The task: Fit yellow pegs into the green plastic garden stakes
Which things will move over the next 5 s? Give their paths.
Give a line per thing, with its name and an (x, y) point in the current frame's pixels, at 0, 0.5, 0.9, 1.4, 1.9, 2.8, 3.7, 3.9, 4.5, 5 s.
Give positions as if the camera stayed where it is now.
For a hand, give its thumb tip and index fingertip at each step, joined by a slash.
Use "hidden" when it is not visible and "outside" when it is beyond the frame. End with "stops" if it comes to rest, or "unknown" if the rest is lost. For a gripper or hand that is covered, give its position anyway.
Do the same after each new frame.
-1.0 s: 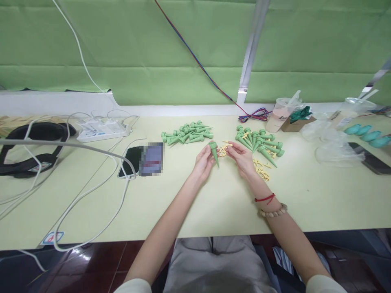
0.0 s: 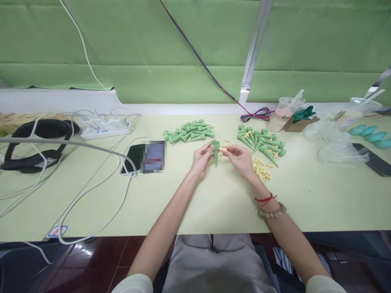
left hand: (214, 146)/(215, 141) (212, 144)/(214, 146) (216, 147)/(218, 149) (214, 145)/(215, 151) (215, 145)/(217, 151) (213, 144)/(215, 147) stops
right hand: (222, 150)/(223, 149) (218, 152)/(217, 150) (220, 154)/(217, 156) (216, 156)/(216, 152) (217, 155)/(221, 163) (217, 151)/(218, 159) (219, 149)/(224, 160) (217, 150)/(221, 159) (217, 153)/(217, 158) (218, 152)/(217, 158)

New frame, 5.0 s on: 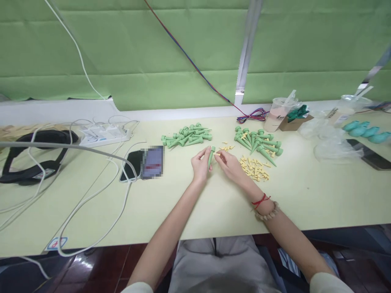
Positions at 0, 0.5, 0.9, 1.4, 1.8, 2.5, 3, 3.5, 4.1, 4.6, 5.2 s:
green plastic garden stake: (211, 155) (207, 160) (206, 161) (206, 162) (212, 161) (209, 162) (212, 157) (213, 160) (209, 154) (211, 158) (213, 158)
small yellow peg: (216, 154) (213, 160) (211, 160) (211, 162) (215, 160) (215, 160) (218, 156) (220, 158) (214, 153) (217, 157) (217, 159)
left hand: (211, 147)/(212, 149) (209, 150)/(210, 153) (206, 150)/(210, 161) (207, 153)/(210, 159) (212, 153)/(214, 154) (211, 153)/(215, 156) (213, 150)/(218, 154) (215, 151)/(221, 156) (209, 145)/(210, 140) (214, 149)/(214, 143) (214, 150)/(215, 145)
right hand: (216, 154)/(216, 160) (212, 161)/(211, 163) (211, 162)/(211, 166) (210, 164)/(210, 163) (213, 160)/(215, 168) (213, 162)/(211, 160) (216, 159)/(216, 154) (217, 161)/(219, 156) (213, 160)/(216, 156) (216, 161)/(216, 158) (216, 153)/(216, 162)

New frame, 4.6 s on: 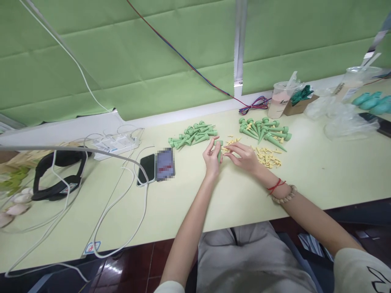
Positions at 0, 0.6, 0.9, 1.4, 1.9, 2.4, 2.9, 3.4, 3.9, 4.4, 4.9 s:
left hand: (222, 142)/(221, 136) (222, 142)/(222, 138) (219, 142)/(222, 139) (221, 142)/(221, 139) (220, 144)/(222, 145) (222, 143)/(223, 143) (219, 142)/(226, 146) (220, 145)/(219, 142) (215, 143)/(218, 140) (222, 144)/(222, 141) (223, 144)/(223, 140)
right hand: (226, 154)/(224, 150) (224, 145)/(225, 155) (224, 151)/(225, 152) (222, 149)/(225, 158) (224, 153)/(225, 155) (226, 145)/(227, 156) (226, 151)/(226, 152) (224, 147)/(225, 159) (222, 154)/(226, 156) (225, 154)/(224, 155) (226, 146)/(228, 159)

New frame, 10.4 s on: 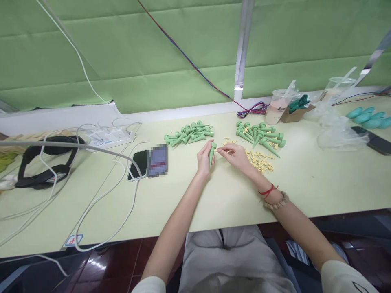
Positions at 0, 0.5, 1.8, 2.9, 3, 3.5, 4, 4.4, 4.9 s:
right hand: (218, 150)/(218, 153) (218, 147)/(218, 157) (218, 146)/(222, 158) (218, 146)/(217, 159) (218, 147)/(216, 152) (218, 152)/(219, 152) (219, 154)/(220, 159) stops

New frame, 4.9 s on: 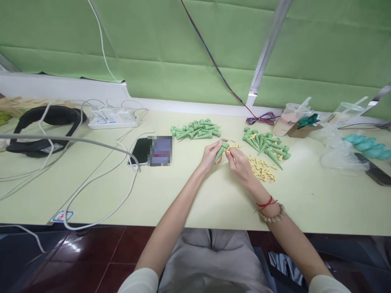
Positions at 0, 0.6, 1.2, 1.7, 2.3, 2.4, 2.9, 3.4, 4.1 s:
green plastic garden stake: (221, 151) (220, 149) (220, 149) (219, 150) (224, 148) (223, 149) (221, 149) (230, 145) (234, 145)
small yellow peg: (227, 151) (226, 149) (225, 149) (225, 150) (226, 151) (226, 151) (225, 149) (235, 146) (235, 142)
left hand: (222, 141)/(230, 141) (221, 139)/(226, 138) (223, 141)/(227, 138) (222, 139)/(227, 140) (224, 144)/(226, 139) (223, 143)/(225, 139) (222, 141)/(224, 142) (214, 146)/(216, 146) (228, 150)/(222, 137)
right hand: (227, 153)/(229, 160) (225, 150)/(224, 154) (225, 151)/(227, 159) (224, 151)/(226, 157) (227, 146)/(226, 160) (227, 147)/(225, 160) (226, 149)/(224, 158) (233, 151)/(233, 147) (236, 141)/(233, 144)

